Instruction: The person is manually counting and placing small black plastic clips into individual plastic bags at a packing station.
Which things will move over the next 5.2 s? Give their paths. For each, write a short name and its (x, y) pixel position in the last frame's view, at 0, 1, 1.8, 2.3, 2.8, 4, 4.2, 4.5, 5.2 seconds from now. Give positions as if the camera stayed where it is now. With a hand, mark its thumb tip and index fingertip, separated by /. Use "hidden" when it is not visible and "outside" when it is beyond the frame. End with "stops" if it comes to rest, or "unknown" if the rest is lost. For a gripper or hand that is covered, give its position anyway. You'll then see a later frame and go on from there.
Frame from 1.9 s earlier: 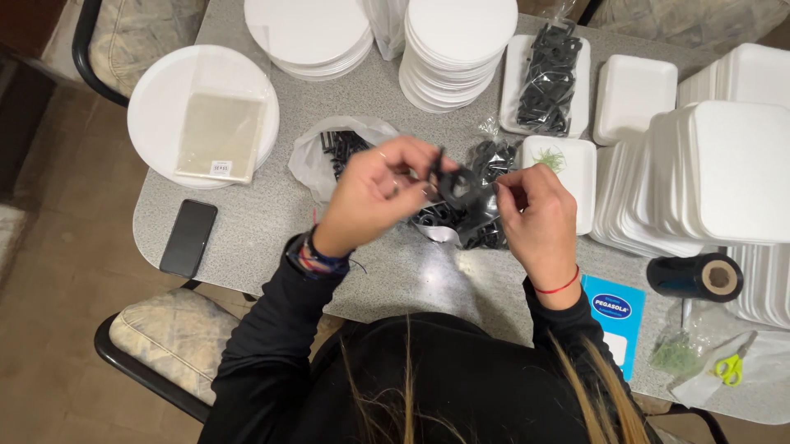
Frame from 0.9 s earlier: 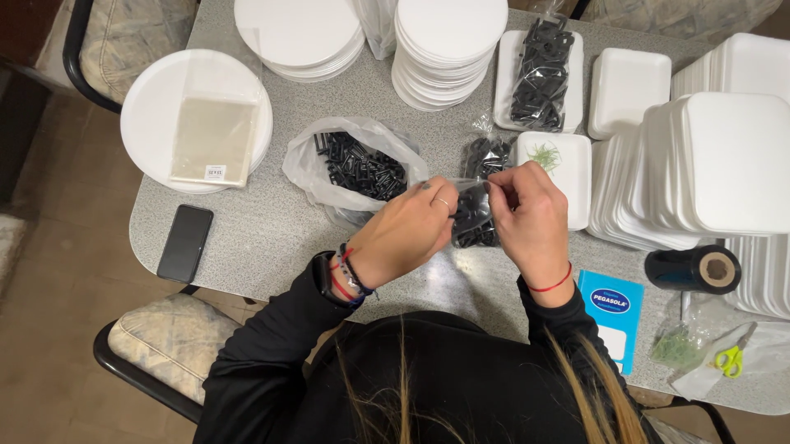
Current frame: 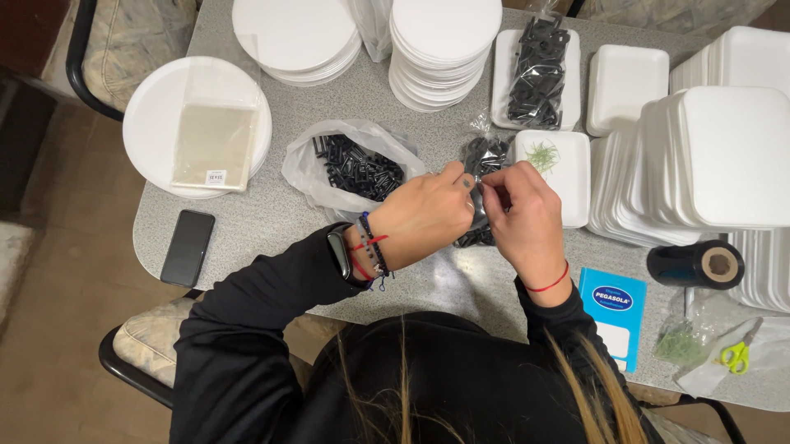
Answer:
clear plastic bag of clips: (478, 207) (443, 219) (443, 218) (455, 200) (452, 202) (435, 216) stops
handful of black plastic clips: hidden hidden hidden hidden (341, 143) (377, 165) (382, 167) (378, 158) (374, 167)
left hand: (452, 216)/(450, 210) (340, 161)/(341, 145) (374, 172)/(351, 144) (365, 169)/(360, 148) (348, 150)/(342, 138) (358, 170)/(357, 149) (364, 172)/(378, 138) (355, 164)/(367, 133) (364, 157)/(365, 153)
right hand: (486, 186)/(491, 183) (487, 191)/(490, 189) (483, 189)/(488, 188) (502, 153)/(505, 157) (497, 166)/(513, 159) (430, 169)/(427, 160) (438, 163)/(436, 150) (430, 156)/(430, 145) (397, 151)/(386, 138)

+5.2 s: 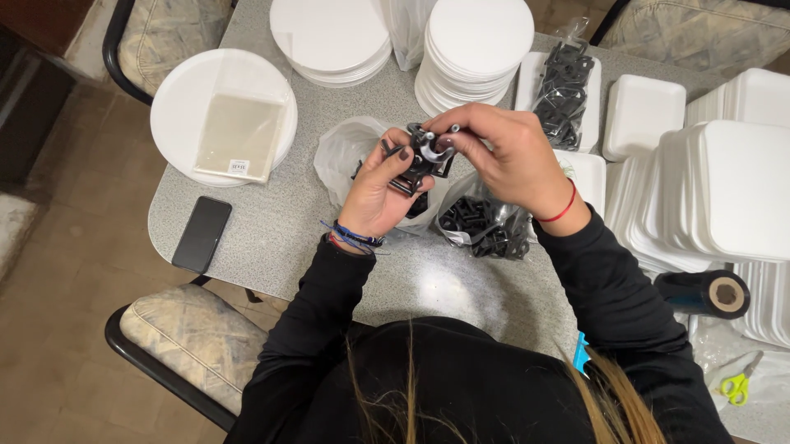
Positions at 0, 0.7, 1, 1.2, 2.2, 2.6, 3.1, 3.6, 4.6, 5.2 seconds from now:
handful of black plastic clips: (415, 160) (413, 153) (413, 155) (414, 154) (427, 175) (419, 173) (406, 169) (413, 170) (390, 166) (422, 178)
black plastic clip: hidden hidden hidden hidden (451, 152) (495, 135) (488, 188) hidden hidden hidden
left hand: (403, 151)/(403, 147) (398, 147)/(396, 143) (400, 150)/(397, 145) (400, 149)/(397, 144) (421, 168)/(427, 154) (404, 164)/(410, 153) (388, 157)/(393, 148) (394, 152)/(404, 145) (377, 148)/(385, 143) (406, 148)/(428, 141)
right hand: (443, 144)/(434, 131) (489, 190)/(491, 181) (498, 169)/(502, 172) (510, 161)/(512, 161) (455, 174)/(434, 124) (491, 157)/(496, 112) (480, 205)/(491, 162) (450, 191)/(449, 168) (490, 200)/(490, 190) (440, 179)/(438, 140)

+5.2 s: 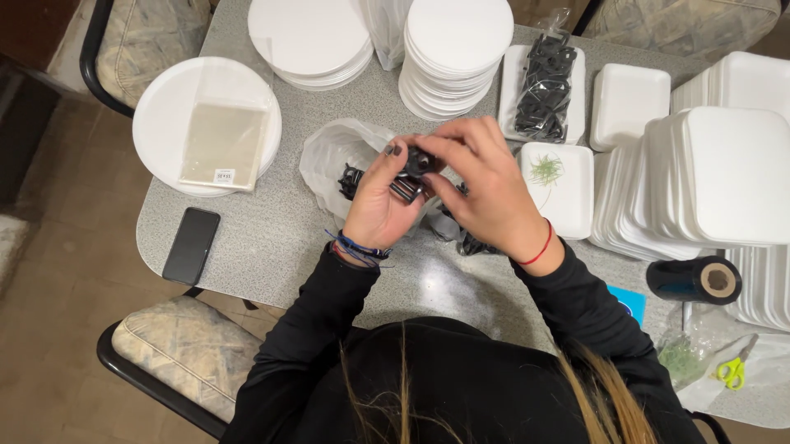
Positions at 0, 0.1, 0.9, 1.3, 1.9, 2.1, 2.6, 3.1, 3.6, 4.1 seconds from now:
clear plastic bag of clips: (444, 220) (444, 220) (444, 220) (444, 220) (444, 220) (444, 220) (462, 198) (448, 207) stops
handful of black plastic clips: (411, 176) (411, 176) (408, 176) (382, 165) (383, 165) (381, 163) (383, 164) (411, 190) (398, 179) (395, 179)
black plastic clip: (420, 160) (422, 164) (441, 172) (482, 182) (467, 187) hidden hidden hidden hidden hidden
black plastic clip: hidden hidden hidden hidden hidden hidden hidden (421, 160) (482, 145) hidden
left hand: (394, 147)/(416, 139) (392, 148)/(416, 139) (394, 146)/(420, 148) (358, 133)/(387, 140) (356, 132)/(386, 138) (354, 133)/(385, 136) (356, 132)/(387, 137) (391, 146)/(438, 149) (384, 146)/(401, 154) (391, 152)/(403, 141)
right hand: (429, 177)/(425, 138) (430, 180)/(416, 139) (440, 191)/(440, 160) (470, 202)/(481, 167) (465, 207)/(471, 177) (467, 210)/(472, 162) (503, 176)/(493, 169) (417, 185)/(424, 130) (478, 156)/(495, 118) (463, 204)/(472, 161)

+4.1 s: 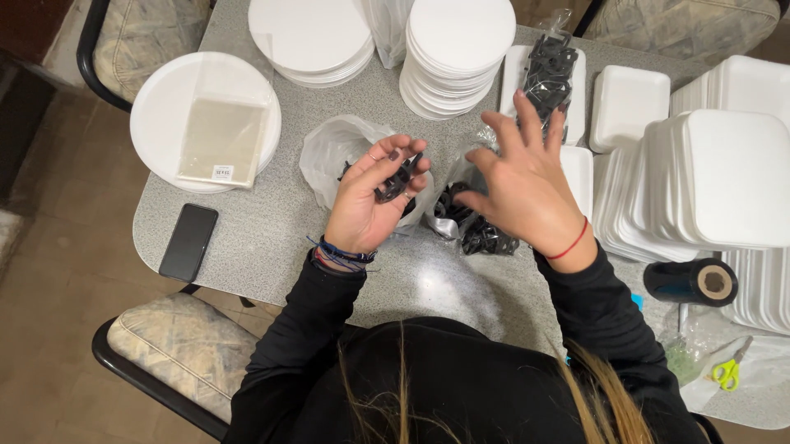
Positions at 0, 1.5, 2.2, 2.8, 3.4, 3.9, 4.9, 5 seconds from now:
left hand: (392, 154)/(404, 143) (412, 148)/(431, 119) (445, 176)/(424, 142) (429, 175)/(430, 136) (383, 165)/(385, 159) (381, 177)/(391, 165) (464, 195)/(467, 160) (460, 188)/(465, 157)
right hand: (464, 206)/(473, 163) (423, 212)/(417, 166) (476, 196)/(472, 178) (509, 174)/(504, 156) (544, 205)/(557, 197) (532, 249)/(540, 241) (477, 206)/(503, 168) (485, 204)/(509, 171)

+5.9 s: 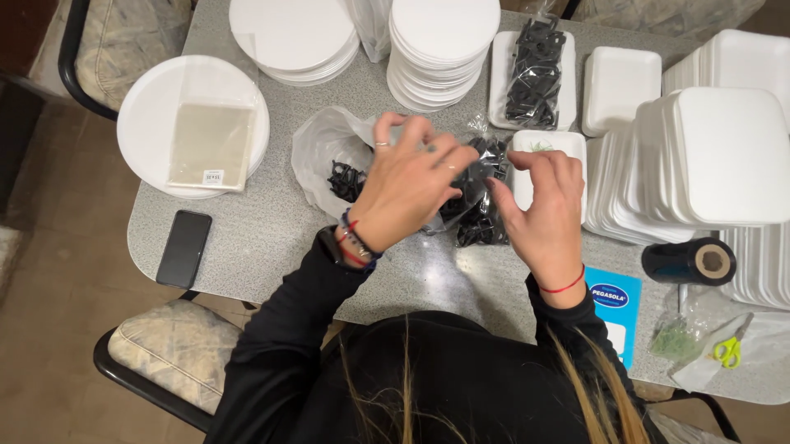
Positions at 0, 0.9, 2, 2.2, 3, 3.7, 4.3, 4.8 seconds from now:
clear plastic bag of clips: (459, 197) (459, 197) (459, 197) (459, 197) (459, 197) (459, 197) (438, 200) (437, 186)
black plastic clip: hidden hidden (440, 134) (462, 156) hidden hidden hidden hidden
left hand: (465, 190)/(474, 148) (351, 169)/(355, 160) (425, 123)/(441, 115) (447, 149)/(453, 138) (354, 154)/(360, 147) (379, 132)/(377, 123) (444, 169)/(439, 155) (364, 204)/(376, 181)
right hand: (491, 185)/(510, 160) (513, 216)/(521, 206) (474, 170)/(488, 147) (479, 160)/(481, 143) (481, 196)/(490, 188) (493, 176)/(505, 167) (484, 170)/(493, 170) (483, 179)/(494, 174)

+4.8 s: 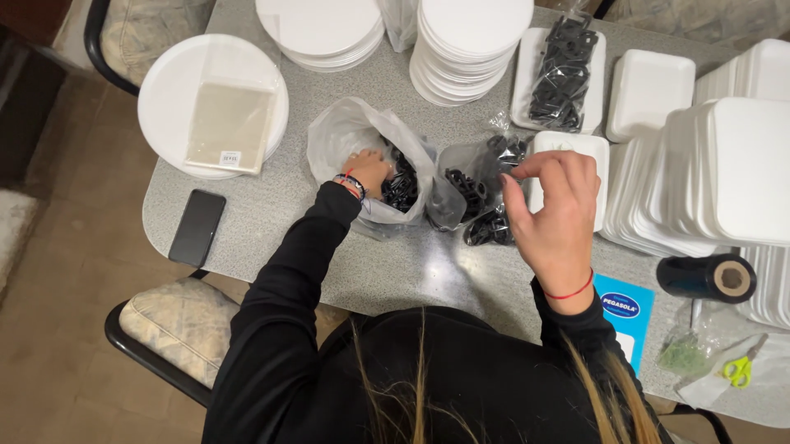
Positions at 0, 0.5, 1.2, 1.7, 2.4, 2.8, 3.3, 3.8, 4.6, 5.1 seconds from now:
clear plastic bag of clips: (462, 185) (462, 185) (462, 185) (462, 185) (462, 185) (462, 185) (462, 185) (462, 185) (475, 193) (481, 186)
black plastic clip: hidden (374, 161) (506, 156) hidden hidden hidden hidden hidden hidden hidden
black plastic clip: hidden hidden hidden hidden (376, 151) (454, 158) (511, 165) (457, 186) hidden hidden
black plastic clip: hidden hidden hidden hidden (365, 141) (440, 152) (430, 156) (390, 154) hidden hidden
left hand: (378, 198)/(391, 176) (366, 165)/(367, 157) (467, 173)/(477, 153) (375, 160)/(382, 159) (353, 142)/(353, 134) (423, 156)/(425, 146) (417, 161)/(420, 150) (381, 158)/(380, 149) (459, 235)/(472, 200) (430, 136)/(429, 133)
right hand: (506, 181)/(519, 178) (525, 180)/(538, 181) (526, 175)/(529, 161) (483, 181)/(482, 162) (512, 190)/(517, 182) (443, 183)/(460, 134) (538, 158)/(544, 147) (494, 182)/(501, 155) (524, 172)/(477, 160) (548, 135)/(554, 124)

